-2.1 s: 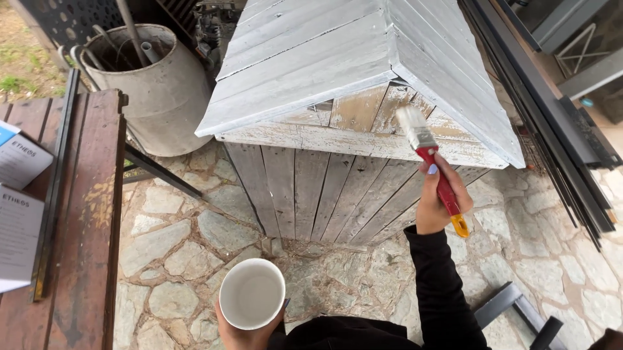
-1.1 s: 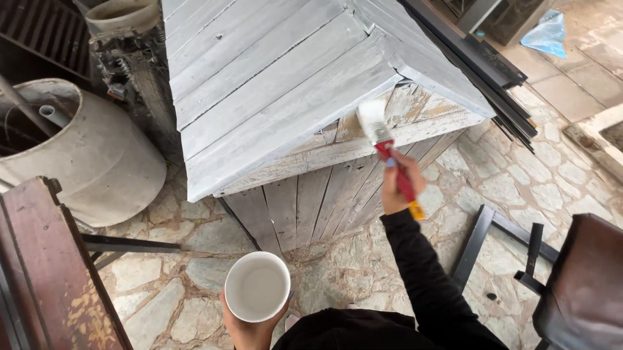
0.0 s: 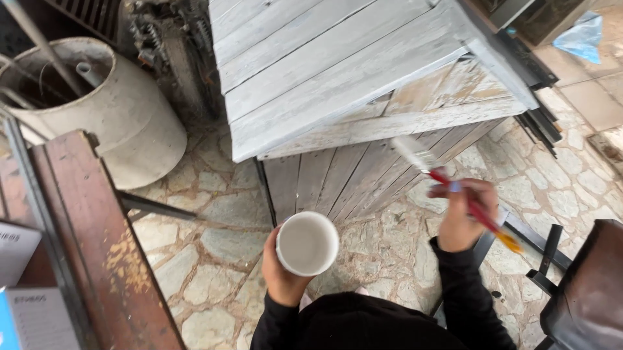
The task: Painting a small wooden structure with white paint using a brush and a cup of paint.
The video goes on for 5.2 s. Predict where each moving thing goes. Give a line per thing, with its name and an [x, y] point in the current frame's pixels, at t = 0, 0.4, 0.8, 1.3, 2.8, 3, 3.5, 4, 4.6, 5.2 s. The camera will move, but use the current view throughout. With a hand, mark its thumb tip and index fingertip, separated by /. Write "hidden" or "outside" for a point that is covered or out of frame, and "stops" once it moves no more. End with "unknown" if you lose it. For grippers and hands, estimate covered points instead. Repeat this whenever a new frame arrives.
red-handled paintbrush: [454, 189] [449, 267] [365, 253] [412, 237] [498, 118] [492, 121] [510, 117] [523, 128] [506, 121] [510, 126]
paint cup with white interior: [307, 245] [321, 241] [321, 241] [325, 222] [359, 202] [368, 198] [366, 197] [371, 203] [376, 204] [357, 213]
left hand: [324, 263]/[278, 229] [325, 243]/[295, 219] [313, 241]/[300, 221] [337, 230]/[298, 204] [383, 215]/[335, 194] [392, 212]/[343, 189] [392, 211]/[346, 190] [397, 215]/[349, 195] [400, 216]/[361, 198] [381, 223]/[340, 205]
right hand: [456, 183]/[459, 185] [423, 261]/[427, 254] [346, 257]/[348, 248] [405, 251]/[399, 230] [498, 123]/[498, 115] [493, 122]/[492, 114] [511, 116]/[509, 110] [522, 126]/[522, 122] [505, 122]/[503, 114] [510, 120]/[512, 114]

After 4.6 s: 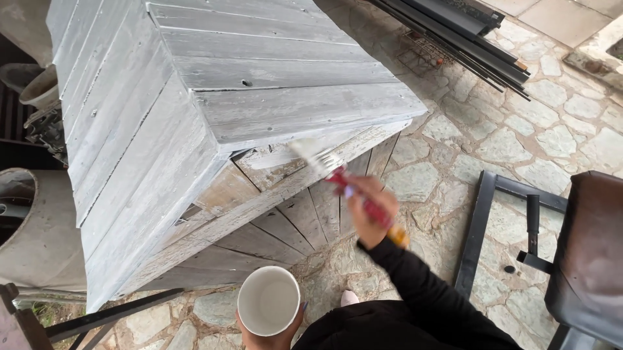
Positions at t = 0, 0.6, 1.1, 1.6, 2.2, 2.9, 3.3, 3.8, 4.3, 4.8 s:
red-handled paintbrush: [350, 189] [364, 186] [291, 222] [295, 213] [304, 212] [299, 208] [305, 235] [316, 224] [331, 226] [335, 199]
paint cup with white interior: [269, 301] [252, 318] [228, 314] [215, 314] [206, 319] [203, 324] [203, 323] [206, 326] stops
left hand: [302, 304]/[248, 303] [283, 319]/[232, 315] [259, 320]/[204, 310] [241, 323]/[189, 310] [232, 330]/[180, 312] [231, 336]/[181, 313] [229, 337]/[179, 314] [235, 335]/[185, 316] [235, 335]/[185, 321] [236, 331]/[185, 315]
right hand: [348, 191]/[347, 179] [360, 180]/[363, 170] [295, 226]/[292, 215] [297, 223]/[296, 212] [294, 206]/[295, 198] [283, 203]/[282, 193] [304, 234]/[298, 228] [314, 222]/[311, 214] [322, 219]/[319, 210] [338, 201]/[331, 195]

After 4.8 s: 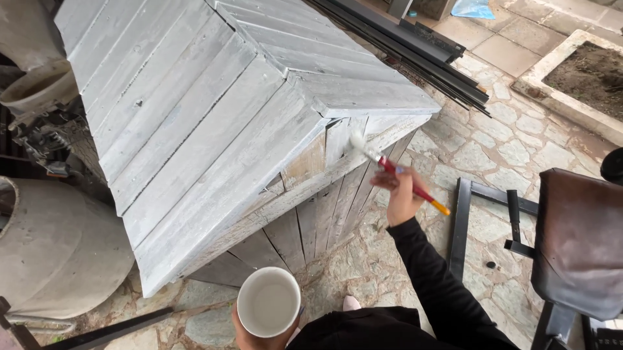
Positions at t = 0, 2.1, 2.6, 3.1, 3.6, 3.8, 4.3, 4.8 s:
red-handled paintbrush: [396, 171] [454, 144] [510, 160] [443, 243] [413, 247] [428, 235] [420, 235] [396, 185]
paint cup with white interior: [269, 302] hidden [355, 249] [370, 252] [360, 257] [352, 254] [335, 234] [320, 245]
right hand: [400, 173]/[391, 169] [455, 140]/[446, 136] [506, 152]/[504, 157] [426, 258]/[420, 253] [402, 260]/[397, 253] [425, 253]/[403, 235] [417, 243]/[409, 225] [399, 183]/[387, 181]

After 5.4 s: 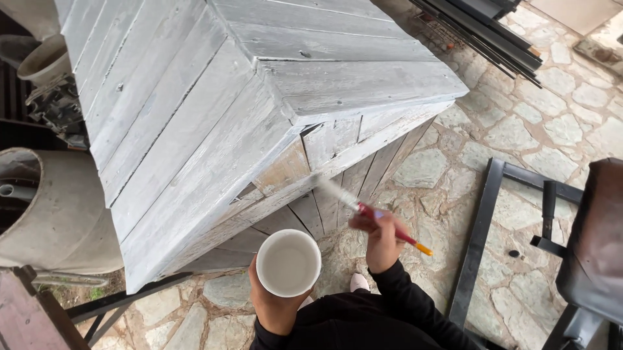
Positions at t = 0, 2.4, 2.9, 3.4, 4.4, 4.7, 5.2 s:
red-handled paintbrush: [373, 214] [394, 179] [491, 139] [374, 200] [312, 294] [320, 295] [365, 206]
paint cup with white interior: [288, 263] hidden hidden [273, 275] [289, 271] [285, 271] [275, 251]
right hand: [378, 215]/[368, 219] [393, 176]/[377, 171] [496, 131]/[487, 132] [377, 199]/[364, 193] [293, 302]/[291, 294] [301, 298]/[292, 290] [373, 202]/[358, 204]

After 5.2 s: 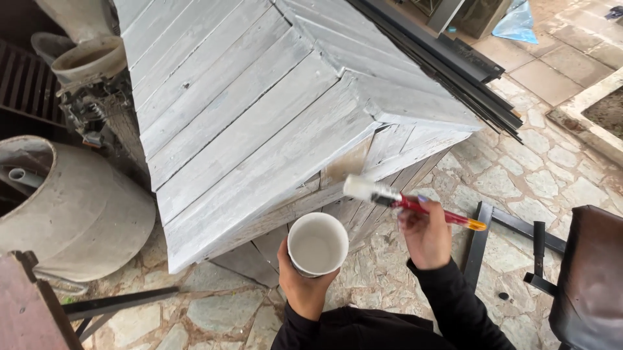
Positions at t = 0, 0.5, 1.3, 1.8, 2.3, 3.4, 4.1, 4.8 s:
red-handled paintbrush: [413, 204] [401, 210] [391, 206] [393, 202] [405, 195] [414, 201] [411, 197] [361, 219]
paint cup with white interior: [317, 245] [288, 267] [263, 285] [258, 286] [258, 283] [254, 290] [255, 291] [250, 291]
left hand: [338, 264]/[288, 238] [315, 286]/[260, 258] [289, 308]/[237, 273] [283, 310]/[234, 274] [282, 306]/[232, 270] [278, 314]/[229, 278] [282, 310]/[231, 280] [275, 311]/[228, 281]
right hand: [421, 201]/[406, 202] [434, 255]/[395, 211] [393, 209]/[383, 202] [395, 203]/[392, 196] [411, 195]/[407, 187] [427, 191]/[406, 191] [424, 182]/[404, 189] [364, 214]/[355, 215]

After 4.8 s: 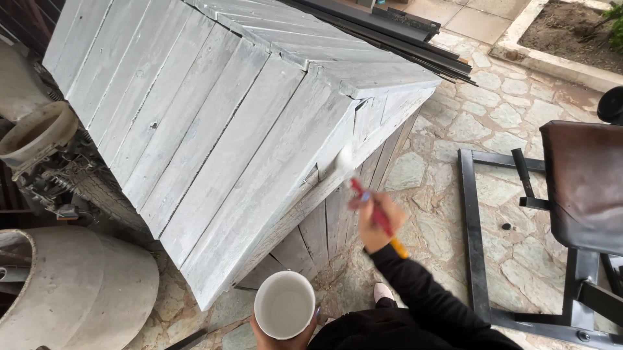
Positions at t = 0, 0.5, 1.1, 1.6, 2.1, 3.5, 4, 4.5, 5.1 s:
red-handled paintbrush: [368, 200] [388, 208] [404, 194] [379, 208] [382, 210] [407, 172] [405, 167] [410, 160] [390, 183]
paint cup with white interior: [284, 305] [290, 306] [285, 307] [289, 306] [288, 313] hidden hidden [313, 282] [328, 270]
right hand: [369, 195]/[361, 198] [391, 196]/[379, 204] [410, 189]/[395, 194] [384, 202]/[370, 208] [384, 200]/[375, 210] [407, 172]/[402, 165] [401, 172]/[393, 165] [412, 166]/[406, 164] [391, 185]/[388, 180]

